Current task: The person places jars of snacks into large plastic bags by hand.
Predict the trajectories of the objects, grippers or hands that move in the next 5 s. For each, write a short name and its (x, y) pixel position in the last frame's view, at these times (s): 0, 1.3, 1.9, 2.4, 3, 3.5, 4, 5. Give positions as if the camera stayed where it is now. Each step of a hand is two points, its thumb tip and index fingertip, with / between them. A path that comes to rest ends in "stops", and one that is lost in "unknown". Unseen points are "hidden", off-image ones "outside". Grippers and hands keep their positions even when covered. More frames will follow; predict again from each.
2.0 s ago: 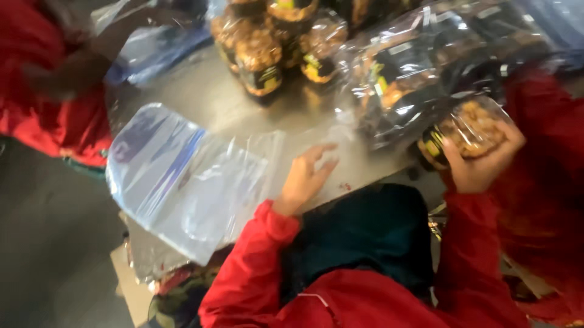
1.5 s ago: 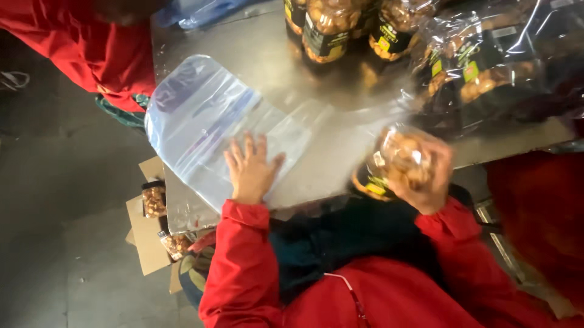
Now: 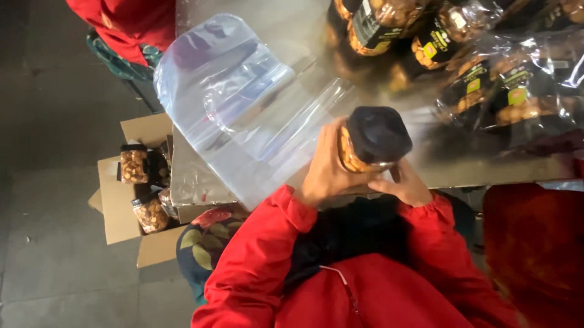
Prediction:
cracker jar with black lid: (372, 141) (361, 140) (362, 134) (367, 133) (367, 135) (366, 140) (367, 138) (367, 133)
left hand: (379, 176)/(349, 116) (360, 178)/(348, 114) (369, 168)/(343, 103) (374, 162)/(342, 109) (375, 168)/(341, 111) (364, 173)/(347, 114) (372, 168)/(344, 116) (369, 166)/(345, 111)
right hand: (368, 184)/(372, 136) (361, 179)/(366, 107) (404, 142)/(397, 87) (349, 156)/(380, 105) (352, 161)/(394, 92) (358, 167)/(373, 107) (352, 160)/(378, 111) (356, 163)/(394, 90)

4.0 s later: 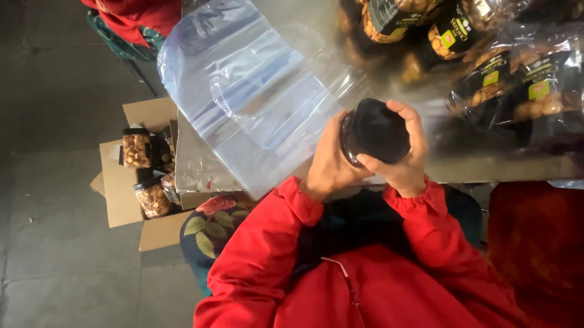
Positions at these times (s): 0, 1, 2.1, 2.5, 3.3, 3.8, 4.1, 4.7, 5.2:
cracker jar with black lid: (375, 134) (375, 129) (382, 141) (352, 107) (371, 121) (356, 124) (346, 126) (346, 120) (376, 141)
left hand: (377, 164)/(352, 110) (375, 162)/(354, 105) (364, 179)/(370, 112) (370, 137)/(322, 86) (362, 161)/(361, 94) (364, 143)/(350, 89) (342, 122)/(343, 94) (353, 149)/(345, 107) (373, 180)/(371, 112)
right hand: (359, 156)/(388, 106) (363, 159)/(407, 85) (388, 176)/(392, 118) (388, 130)/(405, 85) (363, 155)/(384, 89) (392, 146)/(389, 85) (361, 171)/(373, 118) (362, 166)/(393, 122) (370, 175)/(390, 115)

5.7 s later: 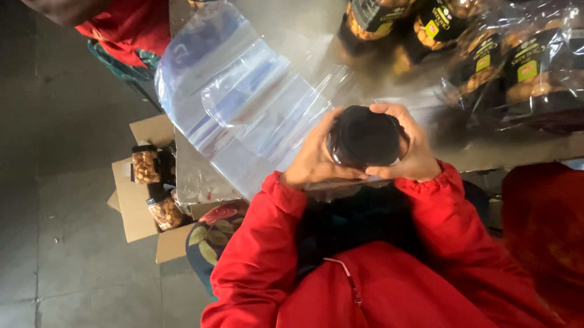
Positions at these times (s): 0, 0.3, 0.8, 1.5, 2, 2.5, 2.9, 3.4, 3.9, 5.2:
cracker jar with black lid: (365, 138) (345, 143) (352, 134) (378, 120) (396, 97) (406, 103) (408, 99) (409, 99) (413, 132) (380, 97)
large clear plastic bag: (272, 108) (272, 108) (272, 108) (272, 108) (272, 108) (272, 108) (275, 122) (278, 118) (256, 116) (319, 111)
left hand: (364, 178)/(355, 110) (326, 161)/(332, 108) (287, 113)/(318, 89) (329, 162)/(330, 140) (332, 167)/(327, 142) (314, 194)/(324, 179) (319, 183)/(320, 187) (324, 176)/(333, 175) (315, 164)/(319, 143) (361, 186)/(382, 161)
right hand: (370, 174)/(373, 111) (386, 169)/(367, 107) (356, 173)/(384, 111) (376, 150)/(407, 105) (352, 139)/(390, 98) (349, 142)/(383, 100) (350, 139)/(384, 98) (357, 134)/(391, 93) (357, 171)/(384, 121) (347, 146)/(385, 106)

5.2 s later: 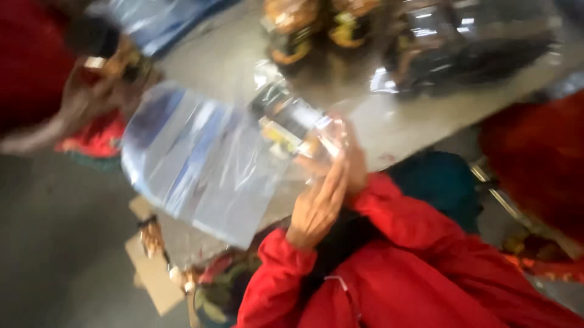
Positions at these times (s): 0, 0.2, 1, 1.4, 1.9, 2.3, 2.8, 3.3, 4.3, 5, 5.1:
cracker jar with black lid: (294, 123) (283, 140) (222, 151) (187, 140) (206, 122) stops
cracker jar with black lid: (354, 20) (354, 20) (354, 20) (354, 20) (354, 20) (371, 10) (352, 54) (380, 120) (297, 152) (323, 155) (322, 155)
large clear plastic bag: (265, 141) (248, 132) (252, 153) (239, 151) (244, 141) (250, 136) (248, 136) (253, 131) (216, 149) stops
left hand: (330, 196)/(340, 168) (332, 182)/(340, 155) (344, 195)/(354, 165) (356, 210)/(379, 183) (314, 183)/(314, 165) (314, 185)/(312, 160) (315, 179)/(314, 155) (322, 183)/(329, 158) (324, 181)/(280, 129) (341, 184)/(298, 135) (340, 185)/(297, 133)
right hand: (305, 163)/(328, 117) (318, 165)/(329, 133) (279, 165)/(286, 123) (243, 144)/(251, 96) (311, 182)/(299, 170) (378, 16)/outside (352, 70)/(373, 27) (382, 143)/(417, 110) (354, 174)/(351, 138) (326, 185)/(324, 120) (324, 186)/(323, 121)

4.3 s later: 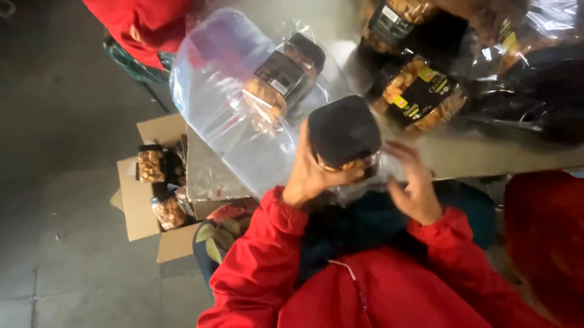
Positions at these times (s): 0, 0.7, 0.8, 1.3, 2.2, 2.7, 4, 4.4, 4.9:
cracker jar with black lid: (345, 138) (368, 149) (366, 149) (362, 141) (355, 137) (362, 146) (351, 145) (337, 159) (344, 154)
left hand: (358, 176)/(329, 112) (369, 185)/(343, 123) (368, 185)/(342, 122) (370, 172)/(337, 121) (361, 175)/(332, 114) (363, 182)/(342, 119) (360, 163)/(337, 114) (310, 146)/(332, 126) (304, 132)/(323, 120)
right hand: (380, 179)/(389, 143) (358, 181)/(376, 116) (356, 181)/(374, 117) (344, 166)/(373, 122) (362, 176)/(358, 115) (360, 182)/(359, 116) (378, 138)/(362, 97) (376, 160)/(360, 121) (354, 177)/(369, 130)

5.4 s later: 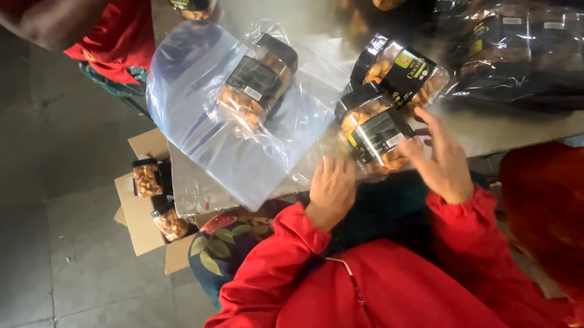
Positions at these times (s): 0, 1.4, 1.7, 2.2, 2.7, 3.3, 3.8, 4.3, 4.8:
cracker jar with black lid: (376, 130) (392, 213) (402, 161) (328, 131) (269, 115) (278, 95) stops
cracker jar with black lid: (401, 71) (401, 71) (401, 71) (401, 71) (401, 71) (401, 71) (404, 89) (354, 150) (356, 145)
large clear plastic bag: (283, 114) (284, 118) (282, 119) (295, 121) (265, 124) (288, 104) (281, 110) stops
left hand: (351, 182)/(350, 162) (344, 191)/(365, 153) (343, 190)/(358, 158) (370, 194)/(386, 166) (358, 197)/(384, 169) (345, 189)/(348, 157) (371, 208)/(369, 191) (367, 189)/(341, 122) (374, 177)/(335, 123)
right hand: (397, 146)/(417, 112) (442, 226)/(408, 183) (444, 178)/(436, 138) (384, 174)/(379, 155) (294, 151)/(293, 142) (425, 114)/(418, 104) (416, 105)/(444, 67) (380, 188)/(382, 109) (348, 178)/(378, 114)

